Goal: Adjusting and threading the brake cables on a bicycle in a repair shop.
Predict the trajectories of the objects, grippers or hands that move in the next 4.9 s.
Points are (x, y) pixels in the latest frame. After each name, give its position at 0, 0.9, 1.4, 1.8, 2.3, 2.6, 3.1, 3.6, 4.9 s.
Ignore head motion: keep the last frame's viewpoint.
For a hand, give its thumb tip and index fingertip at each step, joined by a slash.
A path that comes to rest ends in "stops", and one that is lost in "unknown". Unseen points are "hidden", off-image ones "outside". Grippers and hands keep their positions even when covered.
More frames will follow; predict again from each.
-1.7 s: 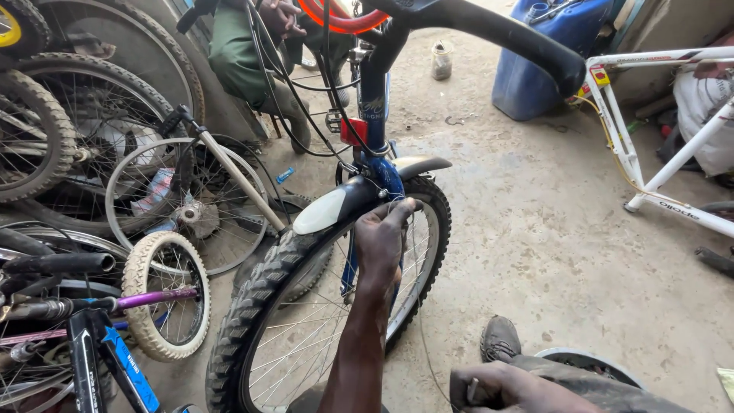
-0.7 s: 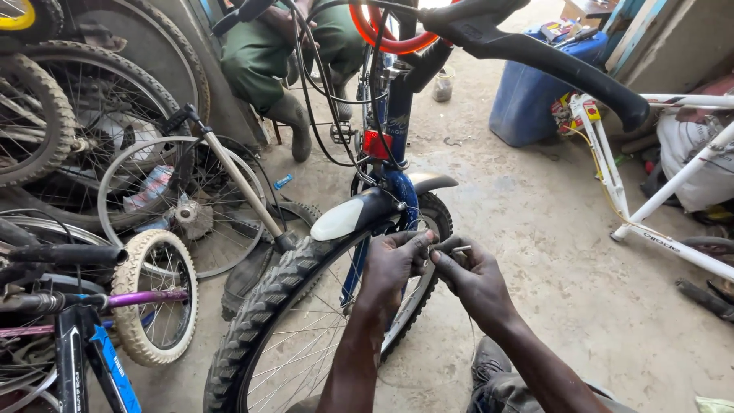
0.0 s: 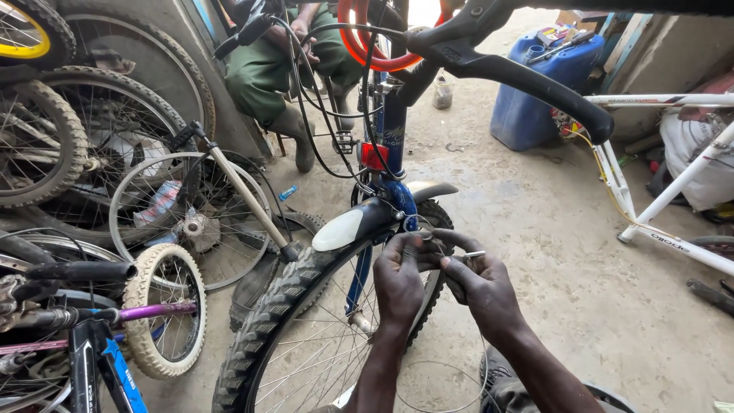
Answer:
thin steel brake cable: (473, 358) (443, 303) (445, 304) (444, 310) (466, 311) (455, 313) (498, 331) (512, 369) (507, 392)
small metal hex key: (470, 255) (453, 298) (465, 303) (470, 325) (493, 316) (478, 325) (518, 319) (535, 330) (559, 305)
left hand: (421, 244)/(430, 234) (405, 217)/(411, 226) (408, 225)/(413, 223) (406, 218)/(408, 231) (400, 219)/(408, 234) (403, 220)/(406, 234) (394, 220)/(404, 231) (469, 344)/(472, 350) (383, 243)/(390, 231)
right hand: (445, 263)/(435, 231) (434, 302)/(425, 258) (441, 308)/(429, 268) (442, 321)/(432, 282) (469, 320)/(452, 290) (456, 330)/(443, 297) (493, 325)/(477, 308) (511, 340)/(495, 330) (534, 305)/(521, 299)

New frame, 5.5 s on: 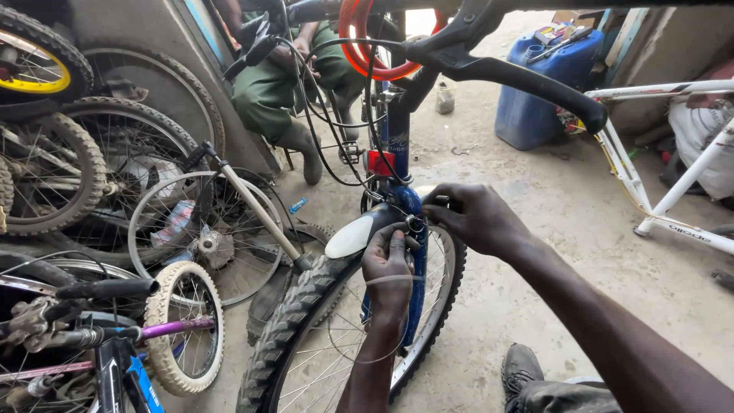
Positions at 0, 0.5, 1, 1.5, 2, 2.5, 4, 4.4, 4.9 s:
thin steel brake cable: (390, 279) (476, 124) (480, 193) (433, 226) (469, 143) (459, 162) (429, 222) (436, 215) (436, 182)
left hand: (396, 233)/(405, 228) (412, 241)/(411, 229) (409, 227)/(414, 231) (411, 222)/(415, 225) (417, 226)/(416, 230) (420, 235)/(413, 217) (414, 249)/(414, 246) (419, 249)/(417, 244) (412, 245)/(411, 237)
right hand: (426, 216)/(423, 209) (539, 129)/(536, 114) (725, 147)/(731, 141) (432, 229)/(419, 216) (480, 139)/(483, 139) (472, 164)/(469, 162) (421, 232)/(417, 232) (432, 228)/(426, 228) (423, 230)/(423, 230)

